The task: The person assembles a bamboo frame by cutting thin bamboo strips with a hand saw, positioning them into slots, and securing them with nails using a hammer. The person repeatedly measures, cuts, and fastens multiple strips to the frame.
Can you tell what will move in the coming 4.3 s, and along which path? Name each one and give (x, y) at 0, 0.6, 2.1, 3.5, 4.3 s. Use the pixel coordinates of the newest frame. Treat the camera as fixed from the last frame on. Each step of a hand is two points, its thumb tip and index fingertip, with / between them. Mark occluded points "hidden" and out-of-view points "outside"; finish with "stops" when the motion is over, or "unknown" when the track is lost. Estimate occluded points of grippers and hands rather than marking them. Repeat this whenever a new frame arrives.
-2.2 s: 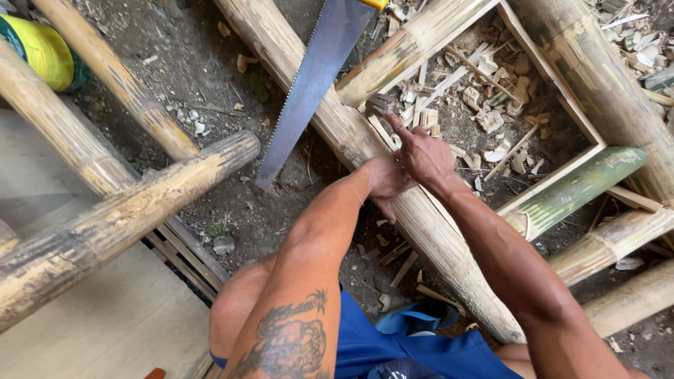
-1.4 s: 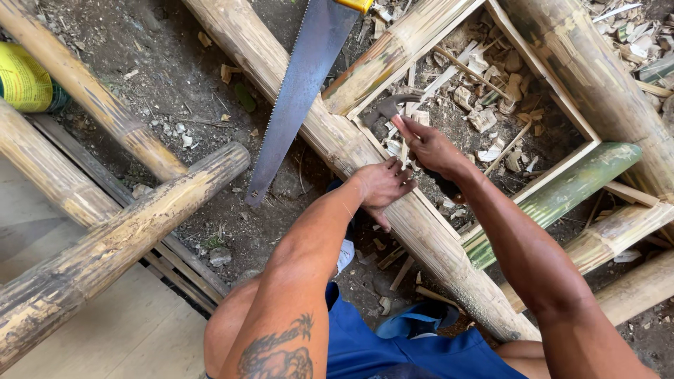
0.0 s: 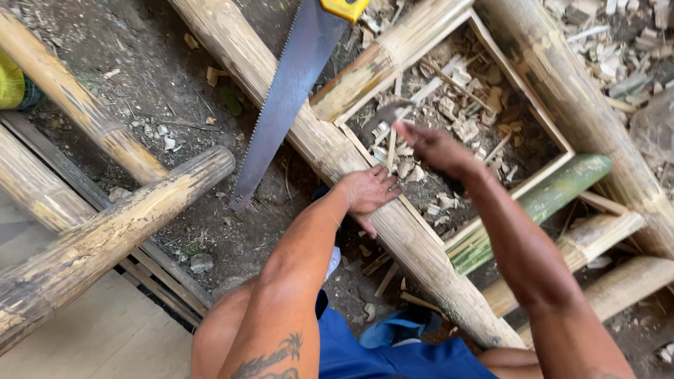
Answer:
claw hammer with pink and black handle: (411, 136) (436, 155) (510, 204) (549, 226) (508, 252)
left hand: (370, 237)/(398, 186) (369, 238)/(399, 186) (373, 236)/(409, 185) (389, 260)/(416, 204) (390, 262)/(415, 203)
right hand: (409, 130)/(410, 123) (455, 113)/(438, 124) (504, 197)/(504, 178) (548, 215)/(539, 200) (509, 237)/(491, 221)

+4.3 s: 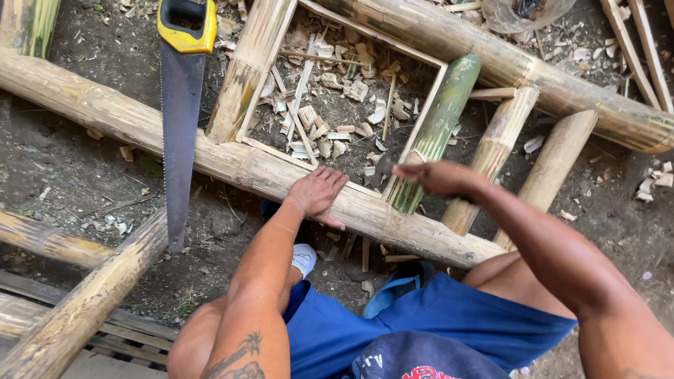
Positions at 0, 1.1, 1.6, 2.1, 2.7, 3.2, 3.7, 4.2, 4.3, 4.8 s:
claw hammer with pink and black handle: (411, 173) (407, 162) (382, 138) (396, 108) (368, 150) (405, 93) (363, 153) (370, 145) (363, 157) (332, 169)
left hand: (341, 234)/(342, 174) (340, 230)/(343, 174) (302, 213)/(303, 156) (301, 213)/(296, 153) (302, 213)/(296, 154) (301, 215)/(296, 156) (300, 214)/(297, 158) (298, 211)/(295, 152) (299, 210)/(296, 153) (259, 114)/(219, 73)
right hand: (398, 159)/(391, 154) (399, 159)/(398, 147) (383, 146)/(378, 145) (379, 109)/(382, 120) (373, 145)/(372, 152) (391, 99)/(388, 111) (365, 154)/(365, 160) (368, 146)/(369, 155) (351, 161)/(350, 164) (320, 175)/(329, 173)

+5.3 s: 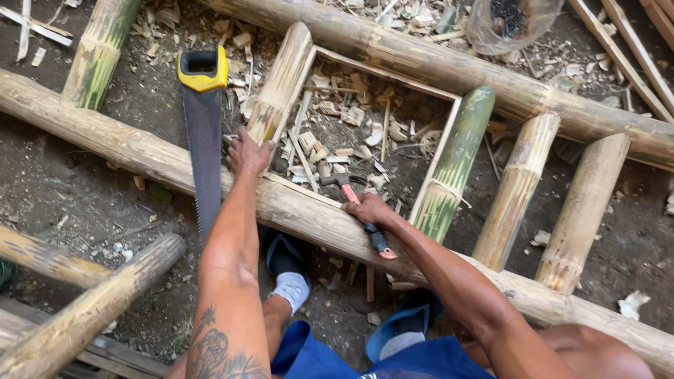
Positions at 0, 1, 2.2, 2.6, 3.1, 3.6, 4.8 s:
claw hammer with pink and black handle: (356, 203) (389, 158) hidden hidden (376, 188) stops
left hand: (271, 144)/(238, 127) (325, 161)/(317, 149) outside outside outside outside outside/(273, 31)
right hand: (344, 207)/(354, 209) (378, 161)/(396, 146) outside outside outside outside (217, 64)/(181, 63)

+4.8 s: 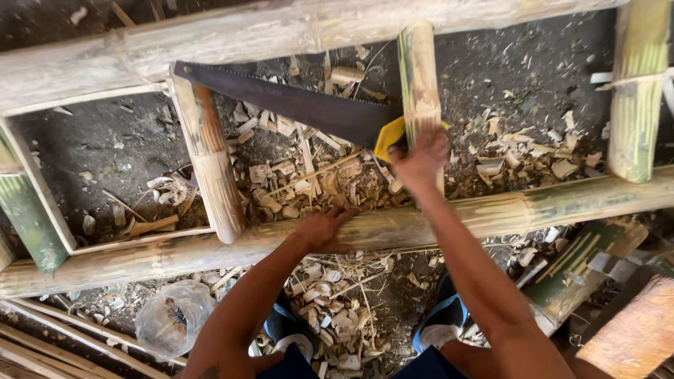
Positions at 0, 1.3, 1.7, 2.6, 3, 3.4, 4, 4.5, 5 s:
thin bamboo strip: hidden (135, 333) (133, 336) (236, 275) (253, 269) (228, 236) (425, 253) (418, 250) (508, 276)
left hand: (354, 255)/(357, 208) (217, 358)/(219, 352) (227, 356)/(218, 349) (192, 312)/(177, 287) (229, 313)/(216, 293) (215, 285)/(216, 267) (422, 264)/(414, 242) (419, 263)/(415, 242) (514, 284)/(504, 253)
right hand: (384, 149)/(414, 128) (233, 333)/(223, 318) (257, 330)/(258, 308) (319, 221)/(302, 214) (369, 236)/(357, 219) (424, 235)/(431, 213) (484, 258)/(479, 248) (469, 288)/(462, 283) outside

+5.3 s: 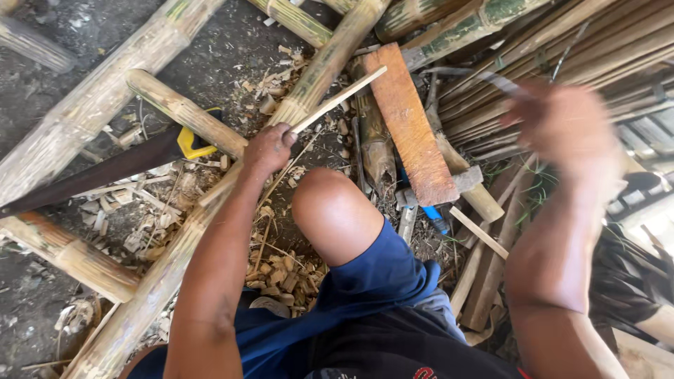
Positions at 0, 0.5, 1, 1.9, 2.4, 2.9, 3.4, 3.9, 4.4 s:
thin bamboo strip: (295, 132) (338, 117) (241, 168) (200, 200) (203, 199) (200, 197) (201, 197) (200, 194) (91, 277)
left hand: (292, 134)/(287, 131) (324, 126)/(325, 113) (233, 179)/(232, 167) (203, 204)/(201, 201) (225, 177)/(227, 174) (238, 172)/(235, 167) (234, 170)/(234, 167) (233, 168)/(232, 164) (161, 217)/(158, 208)
right hand: (528, 111)/(517, 106) (426, 162)/(429, 146) (281, 138)/(278, 130) (231, 171)/(232, 166) (243, 156)/(251, 151) (255, 153)/(250, 145) (255, 151)/(247, 144) (248, 146)/(245, 141) (211, 168)/(221, 152)

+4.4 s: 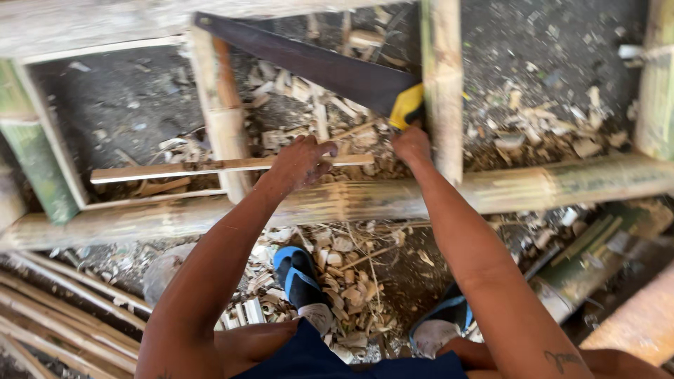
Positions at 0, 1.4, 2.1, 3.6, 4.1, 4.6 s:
hand saw with yellow handle: (332, 72) outside outside outside outside outside
thin bamboo strip: (232, 165) (222, 55) stops
left hand: (327, 167)/(332, 154) outside outside outside stops
right hand: (392, 133)/(414, 124) (351, 60)/(348, 44) (348, 56)/(344, 42) (344, 55)/(344, 48) (333, 45)/(334, 43) (338, 52)/(338, 46)

